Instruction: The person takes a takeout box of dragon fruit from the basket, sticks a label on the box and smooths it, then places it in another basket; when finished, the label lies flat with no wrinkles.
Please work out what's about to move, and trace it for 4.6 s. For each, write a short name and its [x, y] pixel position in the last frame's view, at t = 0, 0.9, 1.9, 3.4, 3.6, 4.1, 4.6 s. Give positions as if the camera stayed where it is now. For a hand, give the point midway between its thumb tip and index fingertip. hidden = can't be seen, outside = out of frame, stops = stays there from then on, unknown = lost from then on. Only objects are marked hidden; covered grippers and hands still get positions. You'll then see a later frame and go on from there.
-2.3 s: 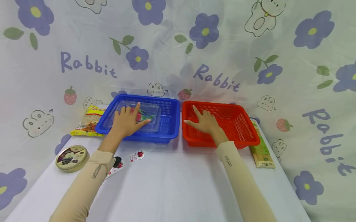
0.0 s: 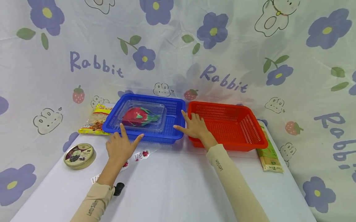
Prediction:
right hand: [175, 118] [168, 118] [158, 119] [155, 120] stops

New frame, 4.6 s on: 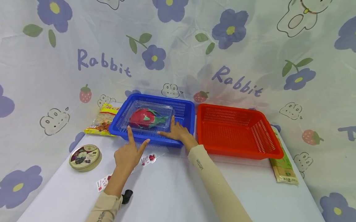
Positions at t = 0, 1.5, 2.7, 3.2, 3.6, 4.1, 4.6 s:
right hand: [162, 124] [161, 122] [161, 118] [164, 116] stops

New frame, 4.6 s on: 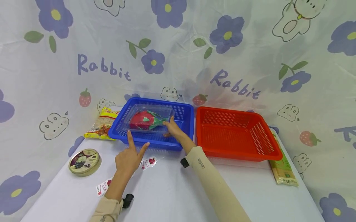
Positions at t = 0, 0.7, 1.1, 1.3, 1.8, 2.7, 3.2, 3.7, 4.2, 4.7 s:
clear plastic takeout box with dragon fruit: [148, 120] [149, 120] [149, 120] [150, 118] [153, 117] [154, 116] [154, 116] [155, 118] [156, 120] [158, 121]
right hand: [165, 119] [167, 120] [167, 120] [168, 119] [172, 119] [175, 119] [176, 119] [177, 120] [179, 121] [181, 122]

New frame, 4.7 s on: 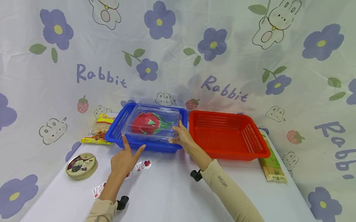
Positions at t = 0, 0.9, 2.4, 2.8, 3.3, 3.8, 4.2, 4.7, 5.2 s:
clear plastic takeout box with dragon fruit: [152, 123] [155, 125] [162, 135] [162, 137] [162, 137] [162, 138] [162, 138] [163, 140] [165, 143]
left hand: [128, 142] [123, 132] [135, 138] [137, 140] [139, 140] [138, 140] [138, 141] [137, 143] [139, 147]
right hand: [174, 124] [178, 125] [186, 135] [186, 138] [187, 139] [185, 139] [182, 140] [179, 144] [182, 147]

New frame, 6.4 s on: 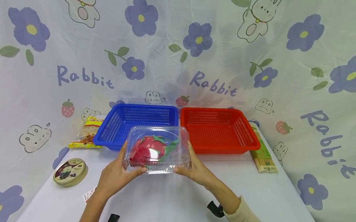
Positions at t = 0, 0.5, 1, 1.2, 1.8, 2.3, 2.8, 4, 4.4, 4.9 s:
clear plastic takeout box with dragon fruit: [157, 149] [158, 154] [158, 158] [159, 160] [161, 164] [162, 167] [163, 168] [166, 171] stops
left hand: [130, 155] [131, 159] [131, 165] [131, 166] [133, 170] [134, 173] [135, 174] [139, 177] stops
right hand: [178, 153] [179, 157] [180, 161] [181, 163] [182, 168] [185, 171] [185, 173] [187, 176] [187, 178] [188, 179]

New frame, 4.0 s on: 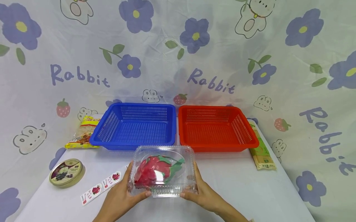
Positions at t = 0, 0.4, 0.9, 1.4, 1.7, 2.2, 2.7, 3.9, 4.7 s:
left hand: [136, 177] [137, 178] [138, 179] [140, 179] [140, 179] [141, 179] [142, 179] [145, 179] [146, 180]

